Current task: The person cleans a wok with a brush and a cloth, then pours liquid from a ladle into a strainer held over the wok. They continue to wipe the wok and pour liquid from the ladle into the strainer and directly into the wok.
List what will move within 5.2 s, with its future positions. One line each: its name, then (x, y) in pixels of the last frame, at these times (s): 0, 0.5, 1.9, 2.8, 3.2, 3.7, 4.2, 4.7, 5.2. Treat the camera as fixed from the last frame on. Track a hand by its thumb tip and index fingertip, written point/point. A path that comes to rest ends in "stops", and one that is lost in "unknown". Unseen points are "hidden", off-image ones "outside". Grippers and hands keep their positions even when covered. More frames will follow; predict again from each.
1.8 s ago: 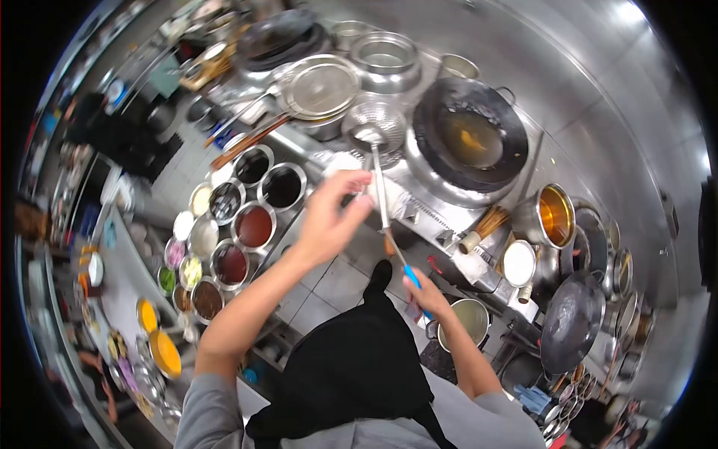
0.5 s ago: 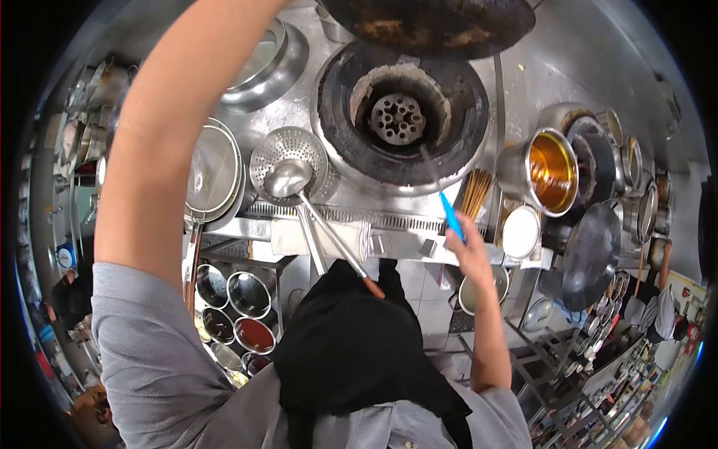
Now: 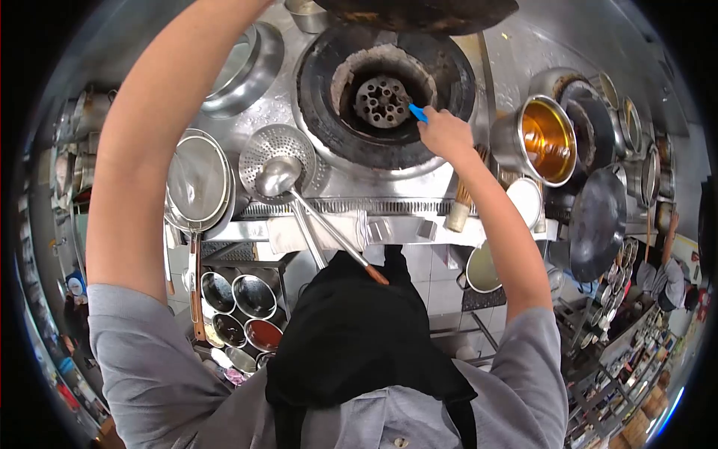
orange cloth: hidden hidden outside outside outside outside (378, 432) (397, 196) (383, 199)
steel ladle with wooden grip: (309, 209) (309, 209) (309, 209) (309, 209) (309, 209) (309, 209) (309, 209) (309, 209) (304, 194)
bamboo wok brush: (464, 200) (464, 200) (464, 200) (464, 200) (464, 200) (464, 200) (464, 200) (482, 190) (482, 193)

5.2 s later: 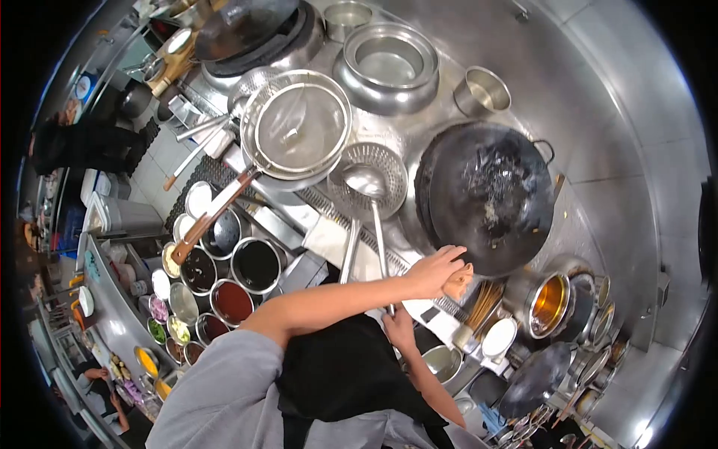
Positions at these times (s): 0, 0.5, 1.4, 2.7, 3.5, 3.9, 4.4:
orange cloth: (458, 282) (284, 231) (438, 154) (422, 324) (450, 271) stops
steel ladle with wooden grip: (377, 224) (453, 32) (442, 119) (366, 236) stops
bamboo wok brush: (479, 311) (479, 311) (479, 311) (479, 311) (516, 271) (479, 212) (484, 242)
left hand: (447, 285)/(460, 266) (298, 227)/(316, 214) (438, 126)/(459, 148) (401, 300)/(395, 285) (458, 256)/(450, 255) (451, 253)/(443, 253) (457, 256)/(453, 256)
right hand: (385, 309)/(387, 298) (453, 45)/(444, 46) (456, 178)/(452, 183) (401, 325)/(403, 323) (512, 323)/(531, 302) (490, 242)/(496, 230) (496, 269)/(501, 256)

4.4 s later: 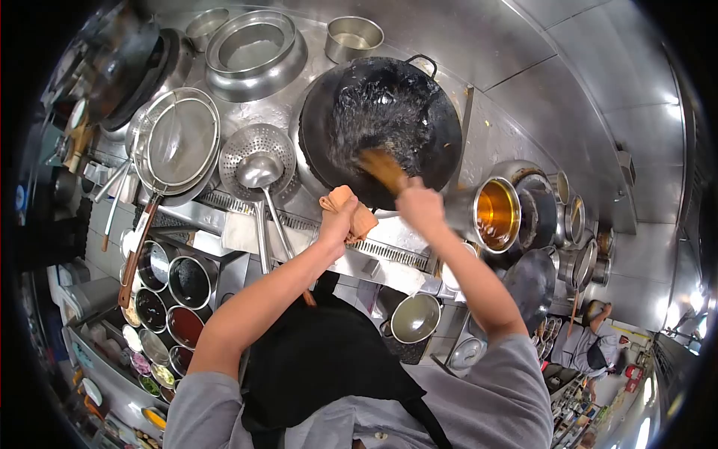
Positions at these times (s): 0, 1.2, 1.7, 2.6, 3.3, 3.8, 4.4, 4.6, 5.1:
black wok: (381, 131) (381, 131) (381, 131) (381, 131) (381, 131) (378, 149) (447, 150) (433, 145) (379, 130)
orange cloth: (349, 213) (353, 223) (316, 307) (350, 207) (349, 207) (326, 220) (431, 201) (382, 206) (340, 199)
bamboo wok brush: (389, 173) (369, 161) (402, 179) (401, 120) (414, 153) (438, 197) (411, 188) (409, 188) (425, 236)
left hand: (354, 196)/(353, 198) (350, 235)/(349, 212) (328, 296)/(316, 280) (362, 199)/(358, 201) (357, 199)/(356, 201) (339, 218)/(330, 206) (437, 224)/(409, 191) (394, 226)/(367, 197) (351, 196)/(344, 191)
right hand: (405, 193)/(407, 179) (389, 192)/(388, 180) (429, 188)/(428, 174) (407, 139)/(411, 132) (424, 172)/(428, 164) (461, 238)/(466, 219) (425, 236)/(432, 213) (422, 234)/(439, 212) (300, 299)/(301, 291)

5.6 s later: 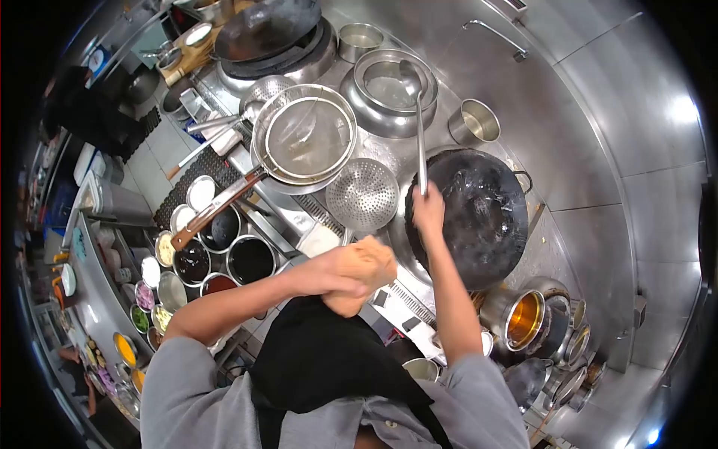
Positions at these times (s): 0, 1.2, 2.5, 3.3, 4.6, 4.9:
orange cloth: (361, 273) (319, 259) (328, 343) (334, 366) (392, 359) (424, 314)
steel ladle with wooden grip: (420, 129) (415, 116) (396, 268) (356, 258) stops
bamboo wok brush: (460, 315) (460, 315) (460, 315) (460, 315) (485, 200) (495, 206)
left hand: (364, 293)/(377, 268) (328, 265)/(326, 246) (333, 355)/(330, 338) (341, 373)/(343, 354) (405, 361)/(396, 334) (419, 329)/(421, 304)
right hand: (416, 189)/(418, 190) (409, 135)/(411, 137) (386, 348)/(393, 339) (350, 386)/(351, 384) (485, 229)/(492, 221) (493, 232)/(500, 226)

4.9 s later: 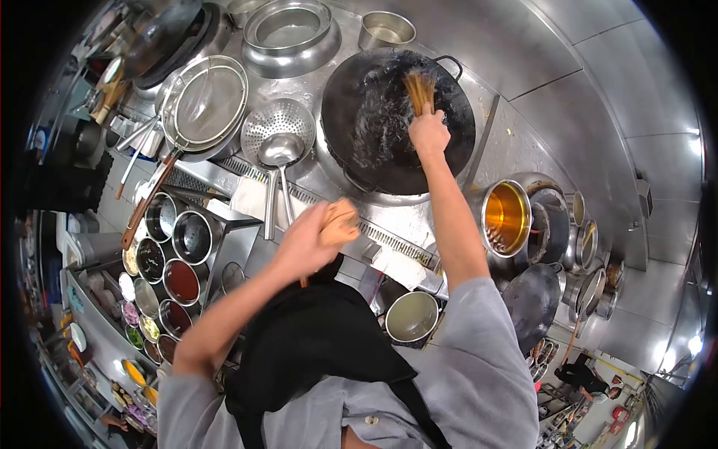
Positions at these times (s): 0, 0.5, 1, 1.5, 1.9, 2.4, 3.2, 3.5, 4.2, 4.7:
orange cloth: (339, 223) (328, 192) (214, 374) (279, 274) (354, 184) (352, 182) (312, 267) (333, 230) (352, 181) (341, 188)
bamboo wok brush: (422, 97) (372, 130) (382, 137) (400, 90) (401, 86) (394, 106) (427, 108) (361, 126) (364, 132) (396, 210)
left hand: (339, 243)/(333, 213) (322, 216)/(332, 185) (219, 389)/(203, 369) (283, 259)/(288, 249) (357, 168)/(349, 169) (362, 180)/(357, 179) (324, 269)/(323, 246) (340, 209)/(338, 209) (361, 179)/(357, 173) (352, 183)/(338, 175)
right hand: (419, 118)/(427, 110) (373, 151)/(374, 135) (383, 160)/(379, 137) (395, 118)/(404, 113) (391, 109)/(401, 104) (400, 127)/(407, 118) (434, 129)/(435, 118) (381, 143)/(381, 134) (375, 158)/(377, 147) (426, 236)/(427, 212)

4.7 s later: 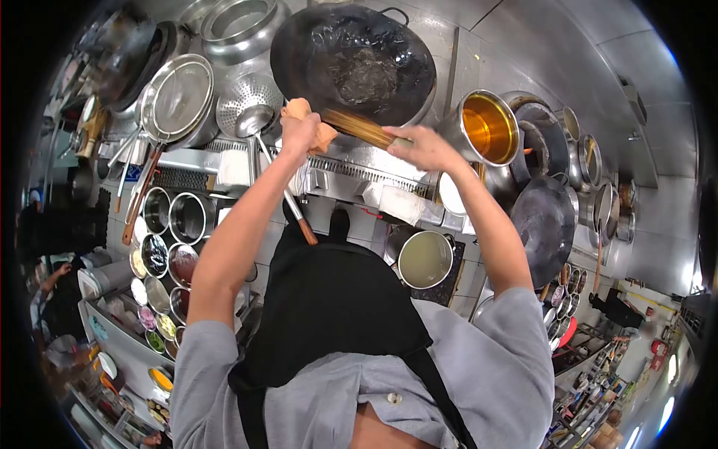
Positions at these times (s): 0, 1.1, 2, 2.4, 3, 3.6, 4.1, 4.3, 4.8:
black wok: (353, 70) (369, 54) (359, 62) stops
orange cloth: (309, 125) (299, 91) (178, 140) (165, 148) (250, 84) (281, 180) (311, 132) (322, 113) (318, 117)
steel ladle with wooden grip: (273, 165) (273, 165) (252, 20) (249, 29) (285, 84) (267, 150) stops
bamboo wok brush: (366, 130) (434, 132) hidden hidden (376, 152) (418, 163) (355, 51) (312, 85) (333, 85)
left hand: (316, 116)/(304, 115) (311, 90)/(286, 76) (172, 132)/(201, 123) (160, 141)/(180, 128) (246, 70)/(274, 77) (290, 194)/(275, 179) (308, 119)/(304, 119) (328, 103)/(323, 113) (326, 108)/(320, 110)
right hand: (397, 142)/(393, 121) (422, 145)/(441, 137) (247, 54)/(252, 60) (247, 33)/(236, 36) (261, 125)/(248, 126) (395, 176)/(413, 173) (355, 59)/(359, 51) (341, 92)/(329, 75) (361, 102)/(353, 84)

